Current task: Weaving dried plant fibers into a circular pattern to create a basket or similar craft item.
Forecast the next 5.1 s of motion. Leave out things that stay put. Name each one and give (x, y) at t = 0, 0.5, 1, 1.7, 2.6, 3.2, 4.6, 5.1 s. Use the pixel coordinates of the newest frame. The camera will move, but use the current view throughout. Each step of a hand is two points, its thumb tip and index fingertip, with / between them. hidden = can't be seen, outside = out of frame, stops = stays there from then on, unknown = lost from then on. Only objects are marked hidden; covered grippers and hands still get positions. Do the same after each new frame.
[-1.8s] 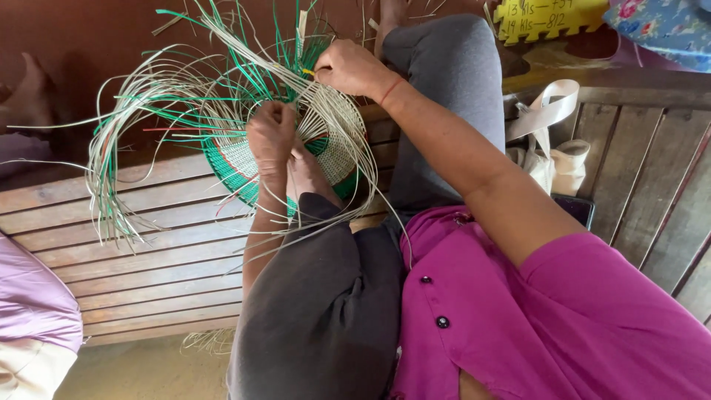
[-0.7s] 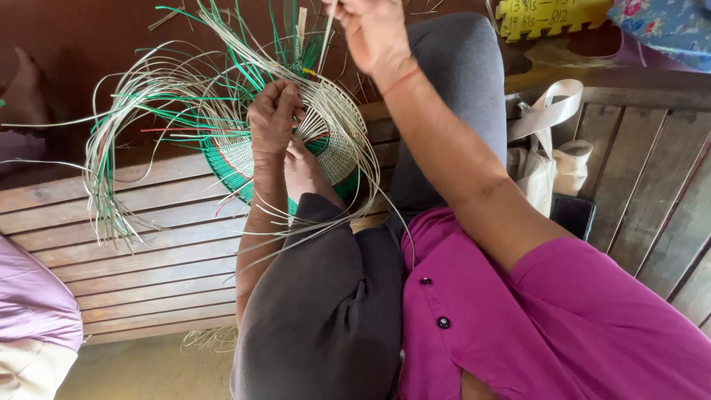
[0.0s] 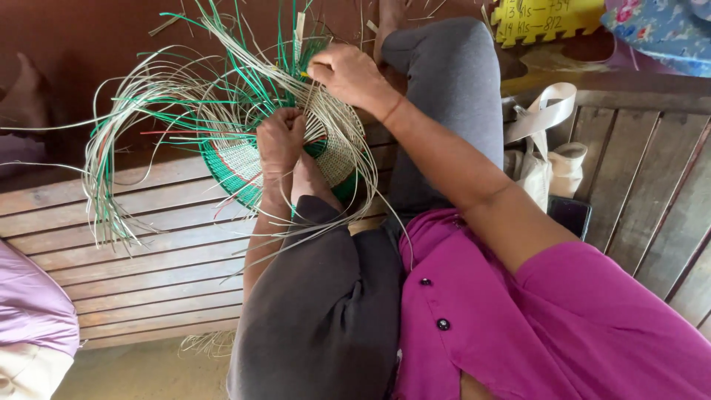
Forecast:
left hand: (299, 118)/(297, 114) (257, 178)/(258, 172) (260, 191)/(262, 196) (285, 94)/(287, 89) (296, 100)/(291, 93) (309, 102)/(303, 94) (309, 98)/(304, 81) (307, 93)/(300, 82)
right hand: (312, 70)/(312, 73) (311, 75)/(326, 82) (328, 88)/(322, 80) (323, 120)/(322, 120) (316, 89)/(314, 88) (308, 76)/(310, 80) (313, 72)/(304, 73) (321, 86)/(316, 77)

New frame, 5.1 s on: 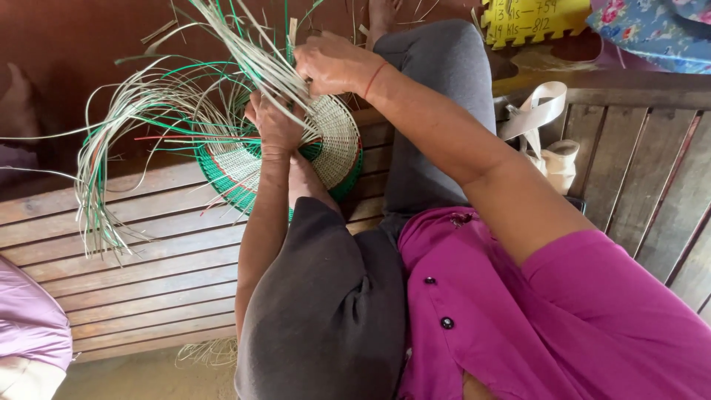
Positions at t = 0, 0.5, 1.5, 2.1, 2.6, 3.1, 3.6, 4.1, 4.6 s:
left hand: (302, 100)/(294, 90) (302, 98)/(291, 97) (302, 101)/(290, 94) (298, 94)/(287, 96) (303, 94)/(293, 81) (301, 94)/(291, 105) (295, 92)/(284, 104) (297, 87)/(289, 93) (292, 81)/(288, 81)
right hand: (316, 94)/(311, 85) (307, 92)/(301, 85) (308, 81)/(302, 75) (318, 93)/(304, 88) (302, 76)/(306, 76) (304, 78)/(300, 82) (311, 84)/(303, 88) (303, 70)/(301, 65) (259, 136)/(279, 131)

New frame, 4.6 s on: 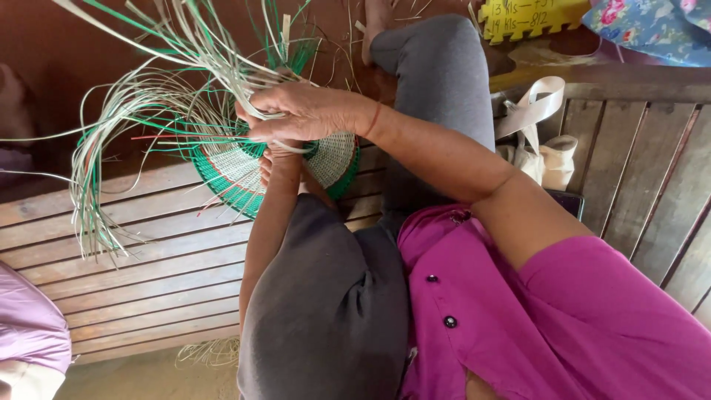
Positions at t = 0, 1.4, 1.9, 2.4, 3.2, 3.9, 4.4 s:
left hand: (288, 82)/(285, 82) (273, 74)/(273, 76) (281, 74)/(278, 83) (271, 71)/(243, 48) (299, 89)/(297, 86) (298, 93)/(296, 91) (296, 93)/(295, 89)
right hand: (255, 137)/(275, 131) (303, 79)/(302, 80) (296, 70)/(286, 67) outside (304, 73)/(299, 75) (304, 76)/(302, 71) (299, 81)/(294, 79)

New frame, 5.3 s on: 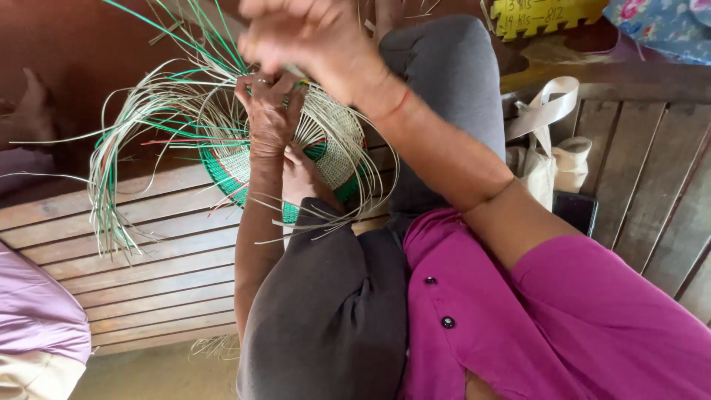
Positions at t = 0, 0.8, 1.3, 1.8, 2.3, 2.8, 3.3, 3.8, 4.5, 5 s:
left hand: (307, 91)/(305, 87) (290, 86)/(291, 83) (299, 93)/(294, 62) (304, 88)/(303, 77) (312, 93)/(308, 88) (294, 86)/(297, 89) (303, 91)/(299, 90) (284, 87)/(290, 91) (297, 113)/(293, 121) (303, 116)/(297, 127)
right hand: (255, 50)/(243, 11) (311, 77)/(312, 70) (311, 65)/(307, 56) (270, 109)/(248, 64) (271, 171)/(255, 168) (309, 77)/(309, 76) (307, 75)/(304, 69) (317, 16)/outside (311, 75)/(308, 79) (309, 87)/(306, 87)

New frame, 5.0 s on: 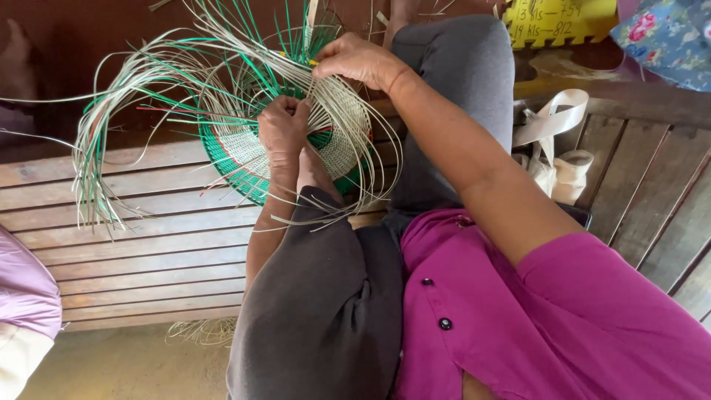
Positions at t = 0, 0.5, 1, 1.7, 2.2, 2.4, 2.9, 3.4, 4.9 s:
left hand: (307, 102)/(300, 113) (307, 101)/(301, 109) (296, 76)/(302, 79) (306, 97)/(302, 95) (305, 103)/(303, 95) (307, 104)/(303, 96) (297, 133)/(298, 149) (272, 162)/(269, 179) (287, 81)/(281, 87)
right hand: (317, 72)/(313, 72) (311, 88)/(320, 77) (309, 88)/(315, 74) (314, 88)/(314, 58) (317, 87)/(305, 75) (315, 92)/(312, 60) (326, 67)/(320, 65) (321, 66)/(323, 74) (332, 68)/(323, 56)

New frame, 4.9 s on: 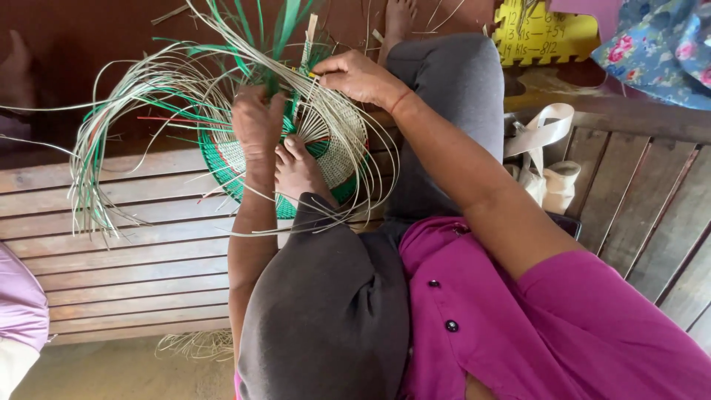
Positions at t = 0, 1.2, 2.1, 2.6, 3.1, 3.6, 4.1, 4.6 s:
left hand: (279, 95)/(273, 100) (295, 76)/(292, 86) (295, 94)/(293, 92) (291, 96)/(287, 94) (295, 97)/(290, 92) (285, 96)/(282, 93) (302, 90)/(284, 80) (303, 95)/(295, 87)
right hand: (324, 83)/(315, 72) (328, 118)/(307, 78) (366, 117)/(380, 112) (360, 109)/(335, 58) (301, 77)/(308, 73) (303, 79)/(317, 87) (321, 99)/(313, 96) (295, 85)/(312, 79)

